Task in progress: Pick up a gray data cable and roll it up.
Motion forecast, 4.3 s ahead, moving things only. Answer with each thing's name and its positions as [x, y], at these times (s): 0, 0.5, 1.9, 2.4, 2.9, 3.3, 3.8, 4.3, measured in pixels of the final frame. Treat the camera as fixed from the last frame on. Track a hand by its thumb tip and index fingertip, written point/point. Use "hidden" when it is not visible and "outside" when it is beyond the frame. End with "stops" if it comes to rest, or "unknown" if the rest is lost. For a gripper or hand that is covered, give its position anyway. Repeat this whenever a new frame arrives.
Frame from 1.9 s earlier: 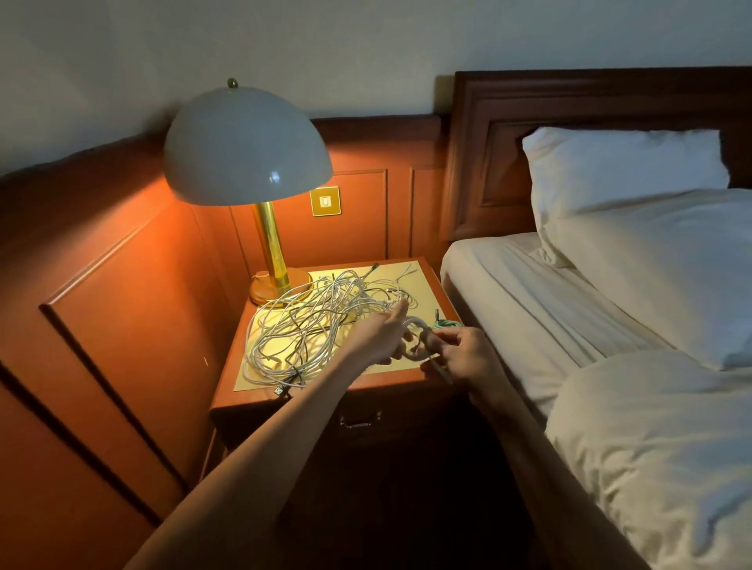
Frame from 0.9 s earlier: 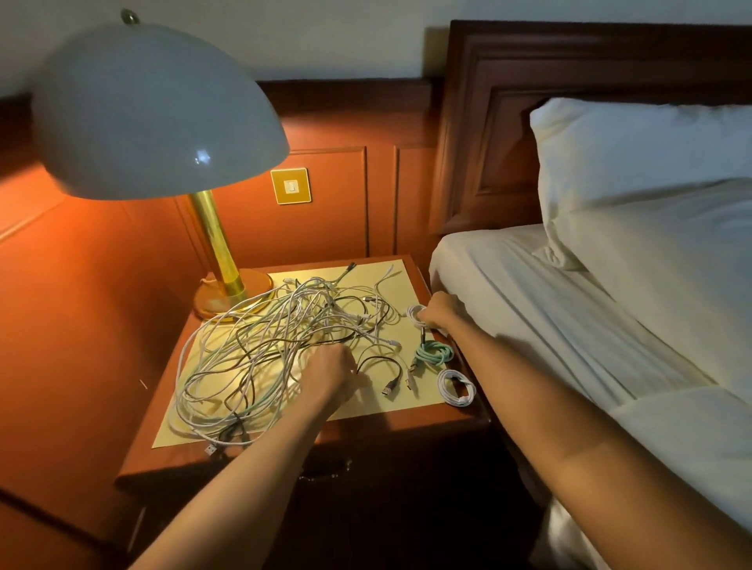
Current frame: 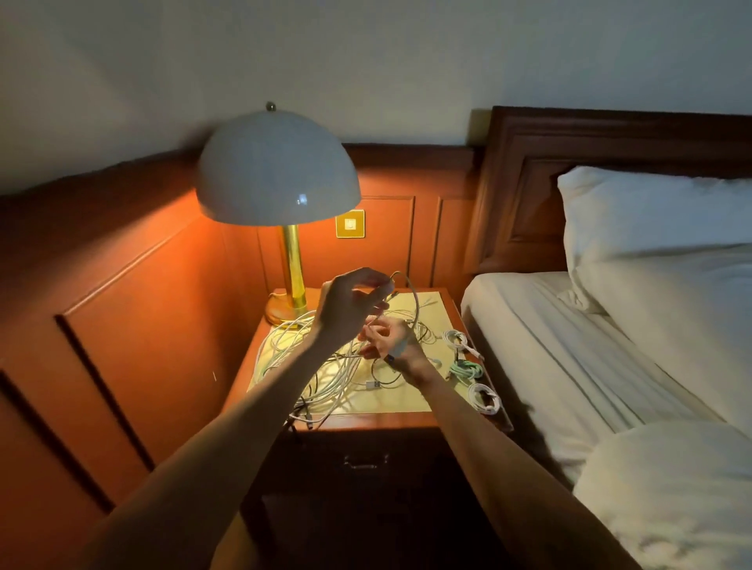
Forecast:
gray data cable: [407, 286] [446, 250] [344, 286] [310, 339] [388, 308] [359, 197] [469, 321] [461, 375]
left hand: [391, 285]/[389, 279] [353, 366]/[360, 328] [330, 175]/[335, 188] unknown
right hand: [361, 329]/[358, 328] [406, 241]/[393, 253] [414, 271]/[401, 282] [380, 331]/[356, 338] [408, 235]/[409, 263] [385, 181]/[391, 230] [376, 297]/[361, 274] [370, 332]/[344, 281]

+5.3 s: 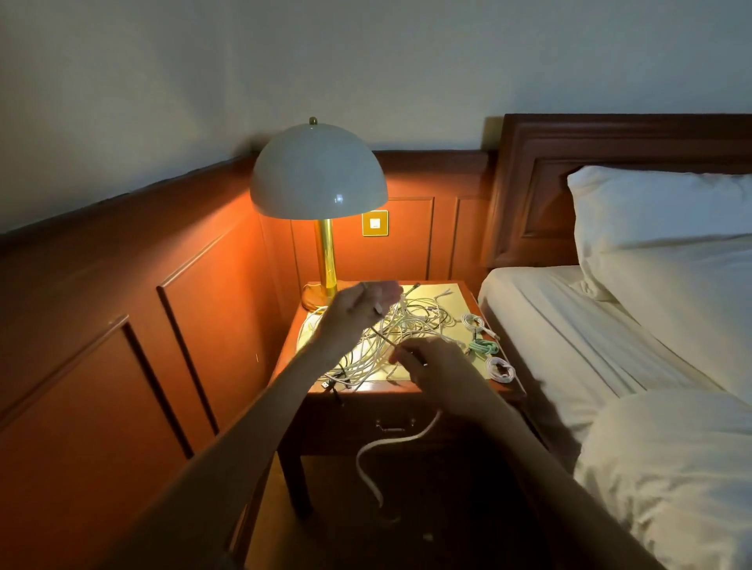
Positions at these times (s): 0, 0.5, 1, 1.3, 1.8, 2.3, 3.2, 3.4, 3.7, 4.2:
gray data cable: [394, 344] [403, 316] [423, 337] [386, 345] [387, 325] [413, 362] [401, 347] [408, 337] [402, 358] [411, 338]
left hand: [379, 288]/[392, 288] [383, 269]/[394, 279] [413, 334]/[411, 375] [389, 297]/[398, 299] [374, 296]/[396, 293] [411, 347]/[410, 370] [403, 331]/[386, 352] [399, 321]/[384, 343] [402, 328]/[391, 354] [407, 311]/[406, 352]
right hand: [396, 350]/[388, 358] [422, 312]/[409, 322] [435, 321]/[437, 328] [392, 367]/[382, 378] [404, 346]/[391, 352] [416, 365]/[420, 359] [415, 339]/[399, 354] [420, 331]/[395, 346] [417, 345]/[399, 351] [423, 339]/[412, 344]

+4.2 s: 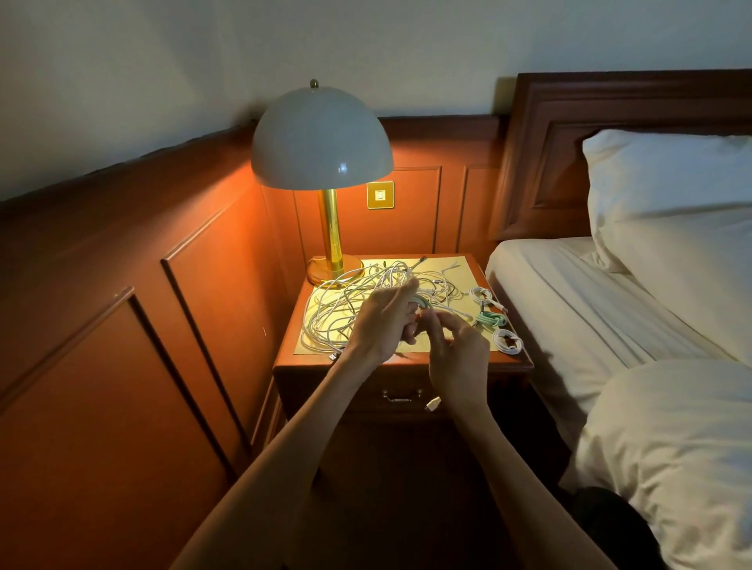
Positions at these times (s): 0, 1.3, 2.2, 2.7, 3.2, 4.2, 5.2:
gray data cable: [419, 308] [411, 286] [415, 309] [419, 323] [424, 343] [417, 329] [420, 334]
left hand: [415, 280]/[414, 321] [391, 259]/[397, 290] [396, 295]/[420, 310] [413, 297]/[420, 316] [423, 311]/[425, 345] [411, 298]/[413, 324] [419, 306]/[415, 328]
right hand: [431, 309]/[420, 315] [432, 280]/[410, 296] [430, 294]/[425, 309] [425, 305]/[423, 321] [433, 323]/[433, 317] [438, 315]/[424, 322] [422, 338]/[426, 331]

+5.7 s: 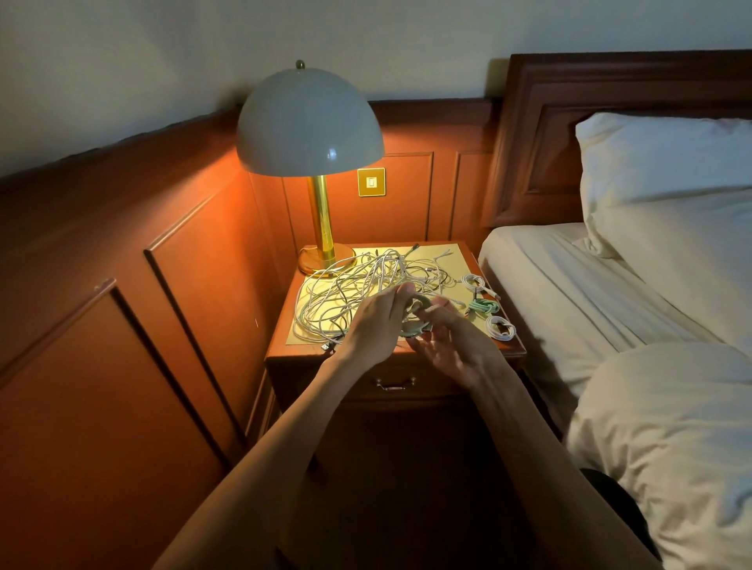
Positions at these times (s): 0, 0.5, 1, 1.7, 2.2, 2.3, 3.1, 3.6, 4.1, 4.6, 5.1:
gray data cable: [414, 316] [412, 322] [413, 319] [397, 301] [413, 305] [410, 308] [415, 309] [415, 309] [421, 312] [402, 305] [395, 308]
left hand: [409, 284]/[415, 311] [407, 290]/[405, 322] [407, 288]/[413, 318] [380, 272]/[397, 288] [402, 269]/[404, 300] [402, 271]/[407, 298] [400, 274]/[412, 292] [399, 277]/[410, 310] [408, 281]/[410, 292] [387, 268]/[392, 289] [380, 273]/[392, 298]
right hand: [416, 317]/[419, 302] [438, 301]/[432, 291] [453, 292]/[442, 283] [485, 300]/[514, 278] [426, 321]/[436, 303] [433, 333]/[430, 327] [428, 327]/[423, 318] [437, 315]/[416, 299] [414, 323]/[409, 340] [406, 336]/[401, 356] [406, 343]/[395, 360]

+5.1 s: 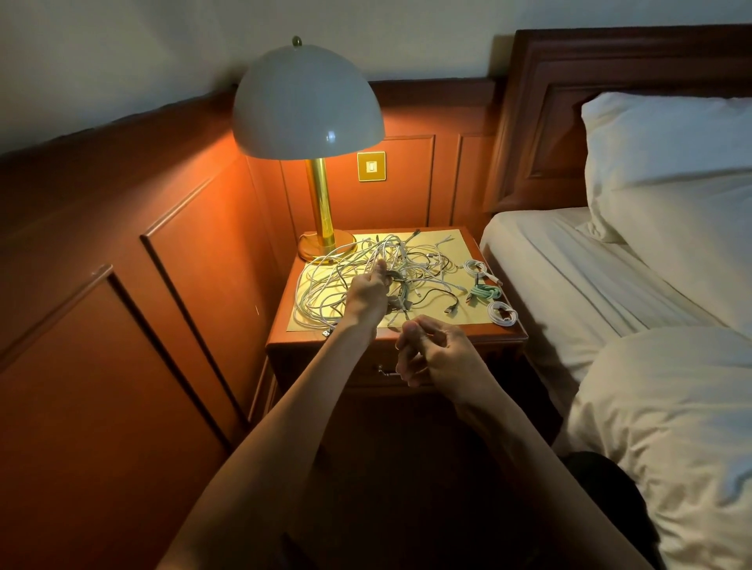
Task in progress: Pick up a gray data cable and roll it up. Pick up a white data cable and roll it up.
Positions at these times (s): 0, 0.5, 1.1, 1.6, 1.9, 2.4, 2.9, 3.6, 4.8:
gray data cable: [396, 293] [412, 301] [454, 253] [470, 252] [464, 255] stops
white data cable: hidden hidden hidden [439, 274] [439, 269] [413, 248] [406, 226] [409, 172] [408, 103]
left hand: [380, 258]/[393, 283] [399, 276]/[411, 301] [432, 251]/[437, 268] [428, 271]/[429, 272] [435, 267]/[425, 280] [407, 250]/[408, 247] [400, 234]/[392, 209] [413, 239]/[400, 217] [392, 83]/[398, 77]
right hand: [407, 327]/[397, 345] [418, 353]/[429, 310] [475, 253]/[470, 258] [478, 251]/[477, 255] [472, 254]/[481, 256] [428, 251]/[418, 253] [395, 238]/[394, 248] [408, 163]/[403, 169] [433, 133]/[429, 131]

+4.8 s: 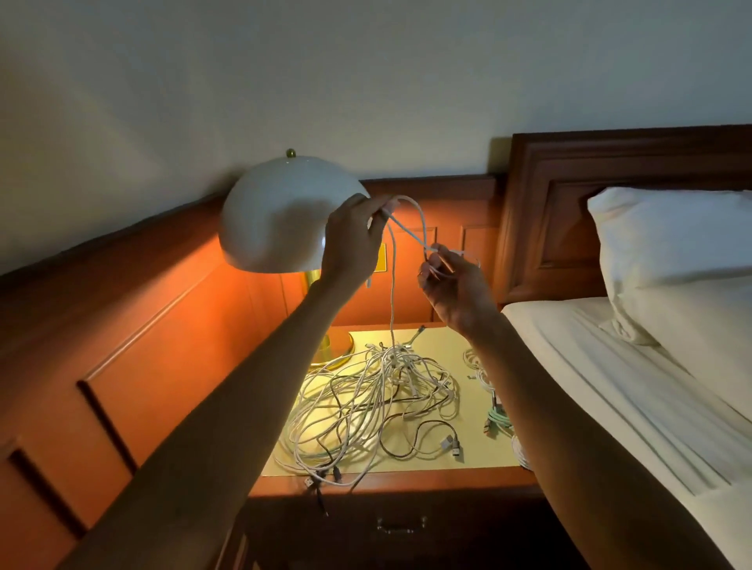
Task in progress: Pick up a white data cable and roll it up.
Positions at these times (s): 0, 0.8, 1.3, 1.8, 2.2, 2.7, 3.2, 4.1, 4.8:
white data cable: [405, 223] [389, 229] [429, 326] [419, 431] [473, 338] [464, 415] [466, 467] [377, 497] [393, 493]
left hand: [386, 205]/[393, 197] [275, 242]/[274, 291] [374, 316]/[359, 363] [377, 381]/[365, 421] [352, 409]/[341, 463] [395, 454]/[404, 490] [360, 453]/[410, 485] [367, 395]/[390, 390] [386, 438]/[397, 429]
right hand: [435, 251]/[431, 251] [464, 253]/[458, 277] [423, 326]/[408, 350] [422, 418]/[403, 358] [465, 334]/[455, 327] [423, 360]/[417, 364] [418, 377]/[411, 389] [383, 514]/[375, 524] [405, 509]/[400, 502]

